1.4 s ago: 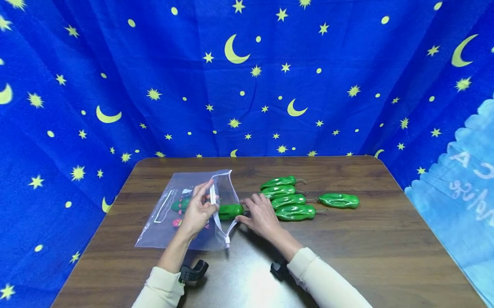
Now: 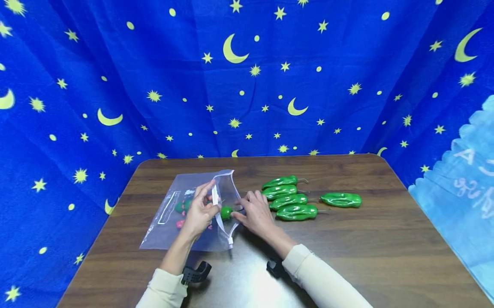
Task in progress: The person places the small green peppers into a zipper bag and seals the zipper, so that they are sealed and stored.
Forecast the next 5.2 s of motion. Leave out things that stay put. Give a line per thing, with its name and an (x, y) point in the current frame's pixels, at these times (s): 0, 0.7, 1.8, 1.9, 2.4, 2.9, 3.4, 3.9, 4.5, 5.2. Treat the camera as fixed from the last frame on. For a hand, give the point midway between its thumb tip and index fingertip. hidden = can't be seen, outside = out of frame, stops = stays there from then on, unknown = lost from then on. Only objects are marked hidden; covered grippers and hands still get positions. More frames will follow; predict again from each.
small green pepper: (296, 212) (296, 212) (295, 213) (295, 213) (295, 212) (301, 218) (306, 220) (308, 221) (302, 218) (274, 221)
right hand: (232, 209) (271, 206) (298, 206) (299, 206) (299, 212) (306, 219) (312, 224) (315, 226) (309, 222) (280, 223)

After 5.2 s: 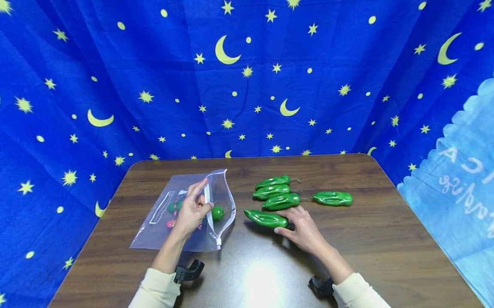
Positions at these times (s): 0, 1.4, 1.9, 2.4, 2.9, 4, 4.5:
small green pepper: (267, 220) (236, 215) (231, 213) (225, 213) (222, 212) stops
right hand: (273, 223) (245, 215) (239, 214) (233, 213) (227, 212) (228, 208) (246, 208)

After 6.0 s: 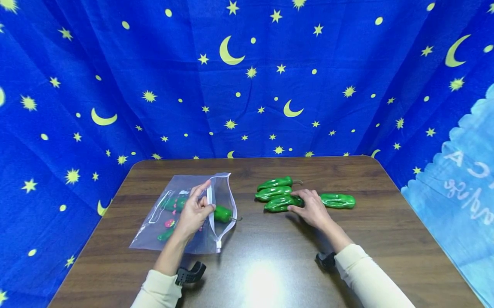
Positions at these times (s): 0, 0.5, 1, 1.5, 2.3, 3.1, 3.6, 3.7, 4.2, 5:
small green pepper: (283, 204) (283, 205) (284, 208) (277, 214) (259, 218) (244, 218) (235, 217) (234, 217) (227, 217) (222, 218)
right hand: (288, 201) (289, 206) (290, 209) (284, 214) (266, 217) (252, 217) (242, 216) (241, 216) (231, 216) (220, 218)

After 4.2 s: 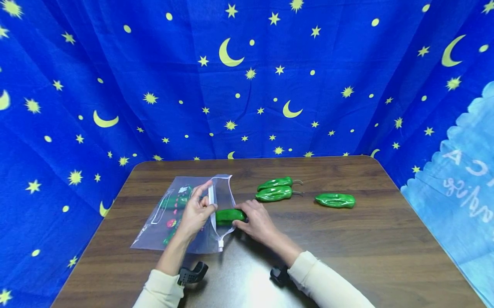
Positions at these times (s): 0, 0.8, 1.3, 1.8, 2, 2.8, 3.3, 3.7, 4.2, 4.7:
small green pepper: (274, 194) (274, 194) (274, 194) (274, 194) (274, 194) (273, 194) (273, 194) (272, 195) (274, 200) (272, 211)
right hand: (232, 215) (220, 217) (223, 214) (246, 204) (255, 200) (276, 191) (278, 194) (278, 196) (280, 202) (280, 213)

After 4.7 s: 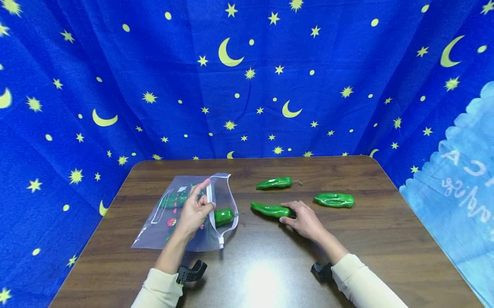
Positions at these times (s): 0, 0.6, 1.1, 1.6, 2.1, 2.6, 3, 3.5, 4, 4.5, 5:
small green pepper: (271, 210) (268, 224) (259, 222) (253, 219) (241, 216) (234, 213) (229, 213) (224, 211) (221, 211) stops
right hand: (279, 212) (276, 225) (268, 223) (260, 221) (248, 217) (241, 215) (234, 214) (226, 213) (219, 212) (217, 210) (243, 203)

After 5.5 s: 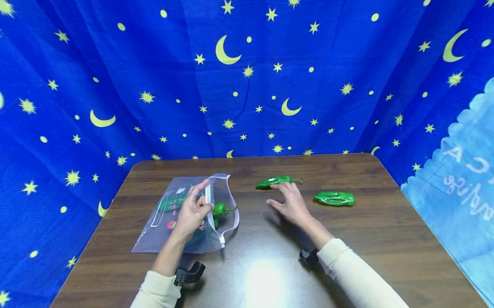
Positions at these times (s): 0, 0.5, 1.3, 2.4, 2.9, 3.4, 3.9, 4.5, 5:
slim green pepper: (275, 181) (275, 181) (272, 182) (276, 192) (272, 201) (262, 208) (255, 210) (244, 215) (235, 214)
right hand: (268, 195) (281, 185) (276, 181) (282, 195) (277, 204) (269, 212) (263, 214) (254, 217) (244, 216)

